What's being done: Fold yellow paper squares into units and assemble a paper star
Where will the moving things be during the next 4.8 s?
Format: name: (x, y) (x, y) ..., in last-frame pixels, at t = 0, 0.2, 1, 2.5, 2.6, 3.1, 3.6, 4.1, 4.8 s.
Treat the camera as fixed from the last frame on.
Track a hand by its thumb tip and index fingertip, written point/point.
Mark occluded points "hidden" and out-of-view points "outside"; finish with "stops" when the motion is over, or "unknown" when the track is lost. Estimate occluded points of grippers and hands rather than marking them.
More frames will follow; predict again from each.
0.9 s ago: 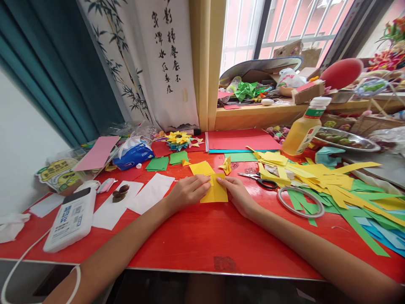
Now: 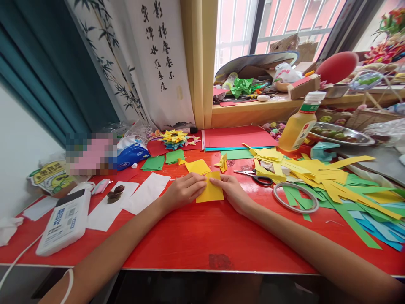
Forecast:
yellow origami paper square: (210, 188) (211, 189) (210, 194) (208, 192) (208, 193) (208, 194) (207, 195) (208, 196) (207, 189)
left hand: (203, 190)/(208, 187) (202, 190)/(207, 187) (205, 182)/(207, 177) (201, 177)/(203, 183) (202, 179)/(203, 183) (203, 180)/(203, 185) (202, 181)/(204, 185) (203, 180)/(202, 188) (199, 175)/(199, 180)
right hand: (213, 178)/(204, 179) (212, 180)/(205, 179) (207, 187)/(207, 186) (211, 184)/(200, 178) (210, 182)/(201, 180) (210, 181)/(203, 178) (208, 184)/(202, 186) (208, 185)/(208, 193) (212, 178)/(213, 184)

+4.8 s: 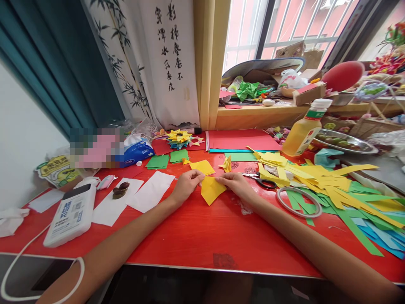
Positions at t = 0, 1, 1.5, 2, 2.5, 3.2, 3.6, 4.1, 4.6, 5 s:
yellow origami paper square: (212, 189) (217, 181) (216, 184) (212, 186) (213, 188) (214, 190) stops
left hand: (204, 175)/(204, 180) (211, 182)/(207, 184) stops
right hand: (218, 178)/(217, 185) (221, 176)/(217, 177) (220, 178)/(213, 174) (219, 182)/(209, 175) (217, 182)/(210, 174) (216, 182)/(211, 177) (216, 182)/(210, 181) (215, 182)/(210, 182) (215, 183)/(213, 187) (214, 183)/(217, 191)

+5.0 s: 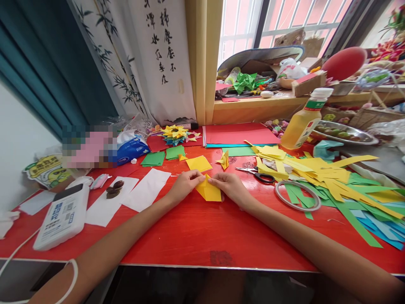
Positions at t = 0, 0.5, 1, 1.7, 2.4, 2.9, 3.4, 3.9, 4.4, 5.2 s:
yellow origami paper square: (209, 189) (205, 188) (210, 169) (207, 175) (207, 181) (206, 180) (204, 179) (211, 181) (210, 184) (210, 187)
left hand: (205, 176)/(204, 183) (203, 174)/(201, 179) (202, 171)/(200, 175) (201, 172)/(201, 171) (200, 173)/(201, 171) (198, 173)/(204, 170) (197, 173)/(203, 170) (205, 175)/(211, 170) (205, 175)/(211, 176) (207, 176)/(210, 182)
right hand: (210, 179)/(213, 188) (209, 179)/(214, 187) (214, 173)/(212, 175) (216, 173)/(215, 179) (213, 175)/(208, 177) (216, 170)/(209, 176) (212, 175)/(206, 175) (215, 172)/(211, 177) (214, 175)/(206, 176) (214, 176)/(207, 180)

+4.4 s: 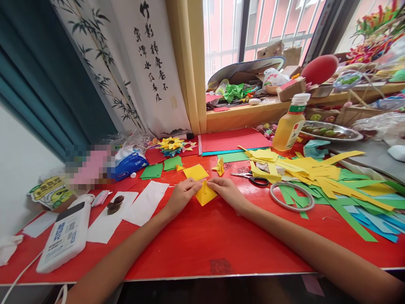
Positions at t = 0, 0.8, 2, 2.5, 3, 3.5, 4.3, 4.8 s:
yellow origami paper square: (206, 193) (206, 195) (205, 200) (207, 201) (209, 196) (210, 192) (202, 183) (206, 185)
left hand: (200, 184)/(206, 184) (202, 184)/(206, 191) (202, 187)/(200, 199) (204, 187)/(203, 198) (204, 190)/(207, 193) (205, 189)/(207, 181) (198, 182)/(198, 179) (200, 186)/(202, 183)
right hand: (208, 183)/(202, 185) (209, 184)/(203, 188) (205, 187)/(203, 191) (207, 187)/(204, 191) (210, 184)/(209, 189) (211, 180)/(210, 184) (207, 182)/(207, 182) (213, 183)/(211, 182)

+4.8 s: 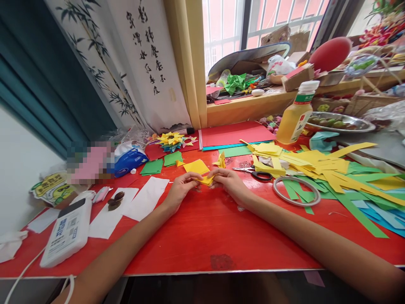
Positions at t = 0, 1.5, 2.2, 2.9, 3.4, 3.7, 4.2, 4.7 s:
yellow origami paper square: (206, 180) (201, 186) (199, 183) (201, 184) stops
right hand: (214, 178)/(211, 177) (207, 177)/(209, 188) (232, 153)/(245, 168) (216, 165)/(228, 174) (243, 143)/(256, 158) (215, 173)/(228, 180) (212, 167)/(227, 175) (235, 147)/(247, 162)

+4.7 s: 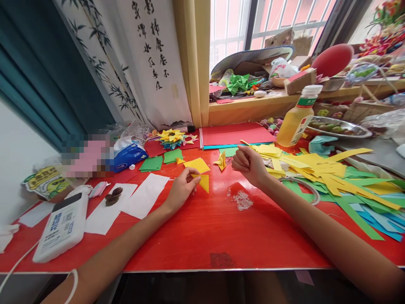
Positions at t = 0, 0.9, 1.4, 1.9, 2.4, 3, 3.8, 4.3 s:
yellow origami paper square: (204, 182) (199, 174) (196, 172) (198, 174) (197, 174) (192, 169) (172, 160) (171, 160)
left hand: (201, 178)/(199, 176) (193, 171)/(191, 170) (190, 170)/(189, 169) (192, 171)/(191, 170) (191, 171)/(191, 170) (184, 165)/(184, 164) (165, 159)/(166, 157) (165, 159)/(165, 157)
right hand: (239, 146)/(249, 162) (198, 195)/(202, 204) (213, 199)/(207, 176) unknown

